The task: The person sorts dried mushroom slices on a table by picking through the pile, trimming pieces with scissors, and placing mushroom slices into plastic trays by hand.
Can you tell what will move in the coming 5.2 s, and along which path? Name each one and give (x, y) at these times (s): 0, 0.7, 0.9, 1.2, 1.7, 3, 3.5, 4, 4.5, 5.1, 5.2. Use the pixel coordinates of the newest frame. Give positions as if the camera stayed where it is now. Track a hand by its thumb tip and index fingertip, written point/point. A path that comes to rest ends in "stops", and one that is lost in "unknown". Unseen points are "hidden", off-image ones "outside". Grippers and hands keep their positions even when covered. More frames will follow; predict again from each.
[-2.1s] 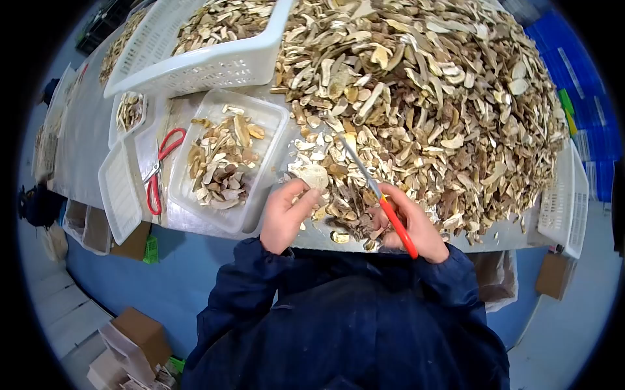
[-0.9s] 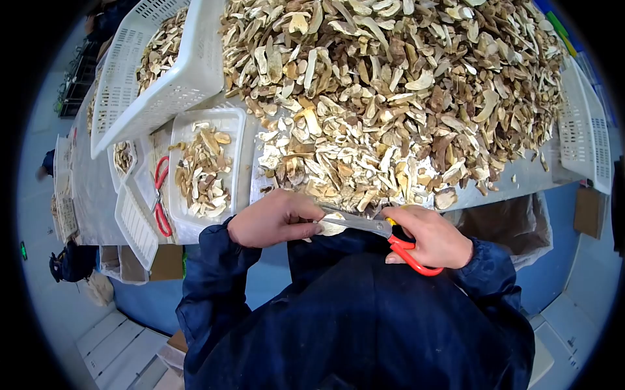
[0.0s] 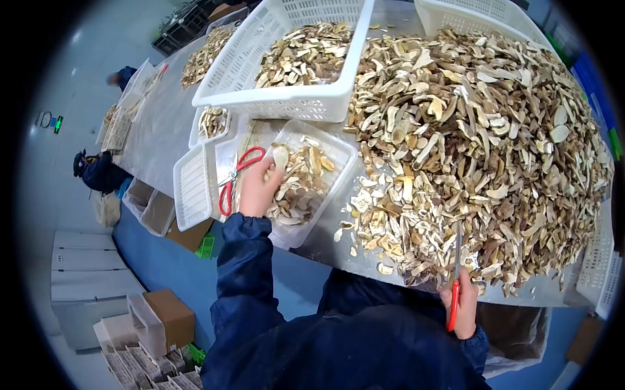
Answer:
scissors with red and yellow handles: (456, 280) (474, 297) (464, 290) (424, 286) (430, 284) (435, 286) (414, 290) (352, 204) stops
small yellowish mushroom slice: hidden hidden (396, 182) (406, 213) (429, 235) (419, 249) (410, 247) hidden hidden hidden hidden
handful of small mushroom pieces: hidden hidden hidden hidden hidden hidden hidden (341, 281) (411, 269) (424, 259) (420, 263)
left hand: (282, 172)/(275, 162) (411, 190)/(401, 164) (401, 188)/(403, 166) (413, 216)/(410, 195) (423, 240)/(423, 228) (414, 247)/(418, 251) (401, 256)/(401, 258) (344, 266)/(342, 284) (425, 253)/(439, 254) (425, 244)/(442, 235) (424, 249)/(438, 236)
right hand: (437, 288)/(450, 268) (464, 301)/(468, 286) (453, 296)/(461, 277) (415, 302)/(439, 271) (417, 300)/(433, 271) (426, 297)/(444, 279) (410, 304)/(423, 288) (368, 215)/(374, 210) (482, 251)/(489, 249) (469, 239)/(476, 241) (468, 236)/(472, 239)

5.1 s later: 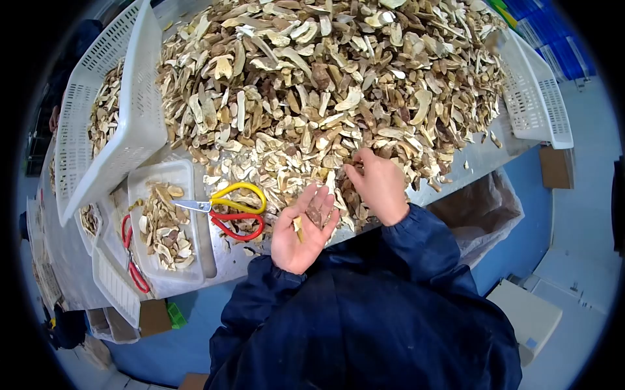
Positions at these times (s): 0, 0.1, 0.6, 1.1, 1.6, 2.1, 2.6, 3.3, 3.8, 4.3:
handful of small mushroom pieces: (309, 220) (307, 226) (305, 232) (302, 238) (305, 234) (302, 234) (295, 239) (292, 241) (294, 238) (294, 243)
left hand: (297, 206)/(314, 183) (300, 211)/(309, 187) (297, 211)/(314, 193) (298, 217)/(310, 204) (293, 211)/(305, 205) (290, 211)/(302, 208) (283, 213)/(293, 207) (279, 217)/(288, 217) (284, 214)/(294, 212) (285, 219)/(294, 218)
right hand: (348, 167)/(359, 162) (347, 163)/(355, 162) (344, 178)/(347, 170) (345, 175)/(345, 169) (329, 202)/(319, 191) (325, 165)/(333, 162) (321, 179)/(327, 173) (292, 178)/(289, 171) (314, 196)/(314, 190) (327, 159)/(321, 152)

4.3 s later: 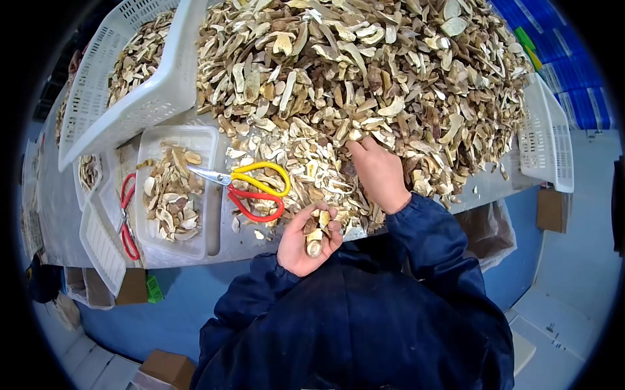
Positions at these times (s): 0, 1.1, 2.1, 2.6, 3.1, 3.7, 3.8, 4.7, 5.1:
handful of small mushroom pieces: (316, 232) (311, 224) (305, 230) (305, 225) (294, 224) (288, 221) (290, 220) (288, 223) (283, 220)
left hand: (311, 206)/(321, 207) (299, 200)/(314, 189) (294, 205)/(303, 204) (285, 199)/(301, 187) (276, 199)/(289, 185) (271, 199)/(284, 184) (274, 199)/(287, 184) (268, 205)/(281, 191) (266, 201)/(277, 190)
right hand: (360, 157)/(355, 150) (341, 168)/(346, 168) (327, 167)/(335, 161) (322, 177)/(327, 172) (306, 189)/(312, 186) (311, 176)/(319, 172) (314, 186)/(319, 175) (312, 137)/(312, 134) (316, 157)/(310, 156)

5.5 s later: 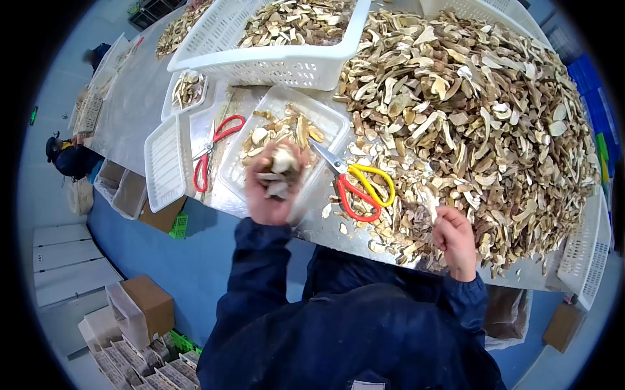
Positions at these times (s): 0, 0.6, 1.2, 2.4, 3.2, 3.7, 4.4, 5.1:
thin pale mushroom strip: (432, 205) (399, 228) hidden hidden hidden hidden hidden hidden
long white mushroom slice: hidden hidden hidden hidden (468, 187) (477, 224) (484, 297) hidden
narrow cream mushroom slice: hidden hidden hidden hidden hidden hidden (467, 238) (461, 250)
left hand: (263, 160)/(277, 142) (396, 229)/(398, 215) (328, 194)/(321, 177) (422, 242)/(428, 228) (449, 187)/(453, 170) (460, 231)/(460, 222) (472, 249)/(464, 232) (451, 263)/(446, 261)
right hand: (437, 217)/(432, 212) (410, 239)/(408, 234) (436, 229)/(430, 232) (436, 229)/(436, 227) (468, 240)/(462, 236) (474, 226)/(469, 222) (493, 298)/(476, 286) (466, 249)/(462, 253)

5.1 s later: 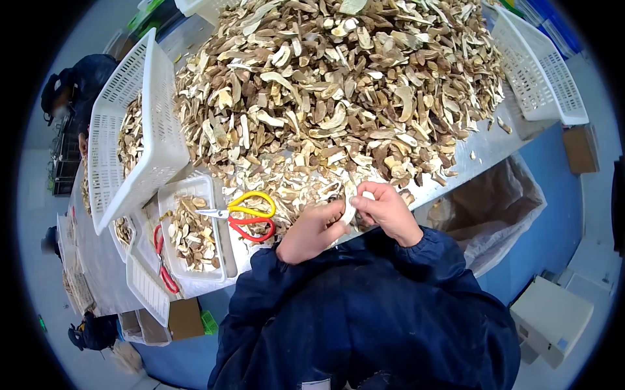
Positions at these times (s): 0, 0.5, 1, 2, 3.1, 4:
narrow cream mushroom slice: (349, 203) (346, 227) (344, 210) (363, 199) (376, 204) hidden
bunch of white and brown mushroom slices: hidden hidden hidden (282, 166) (312, 193) (303, 170)
left hand: (346, 222)/(343, 222) (340, 239)/(339, 236) (311, 172)/(291, 160) (286, 157)/(286, 150) (317, 196)/(306, 189) (312, 190)/(306, 184)
right hand: (352, 198)/(354, 203) (343, 214)/(341, 225) (361, 201)/(339, 205) (363, 194)/(356, 201) (393, 192)/(387, 198) (355, 169)/(350, 163)

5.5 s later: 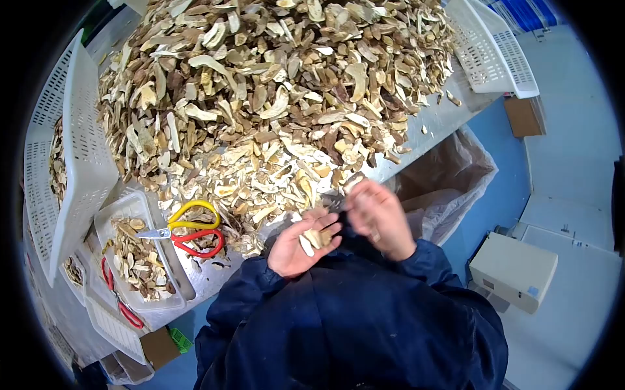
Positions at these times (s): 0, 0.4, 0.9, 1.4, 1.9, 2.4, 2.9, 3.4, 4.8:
bunch of white and brown mushroom slices: (314, 240) (322, 256) (319, 236) (294, 256) (297, 253) (291, 238) (290, 250) (289, 249) hidden
broad brown and cream mushroom slice: (353, 182) (355, 186) (357, 188) (290, 233) (294, 227) (283, 206) (277, 199) (275, 202) hidden
left hand: (306, 215)/(323, 214) (320, 227)/(339, 225) (313, 205)/(333, 195) (273, 220)/(296, 204) (276, 215)/(301, 200) (263, 205)/(274, 185) (267, 209)/(273, 201) (268, 209)/(272, 204) (274, 211)/(264, 188)
right hand: (356, 199)/(349, 200) (353, 199)/(364, 173) (373, 178)/(361, 178) (364, 192)/(363, 184) (338, 205)/(339, 184) (298, 224)/(304, 223) (289, 211)/(296, 208) (293, 208)/(297, 212) (313, 150)/(264, 167)

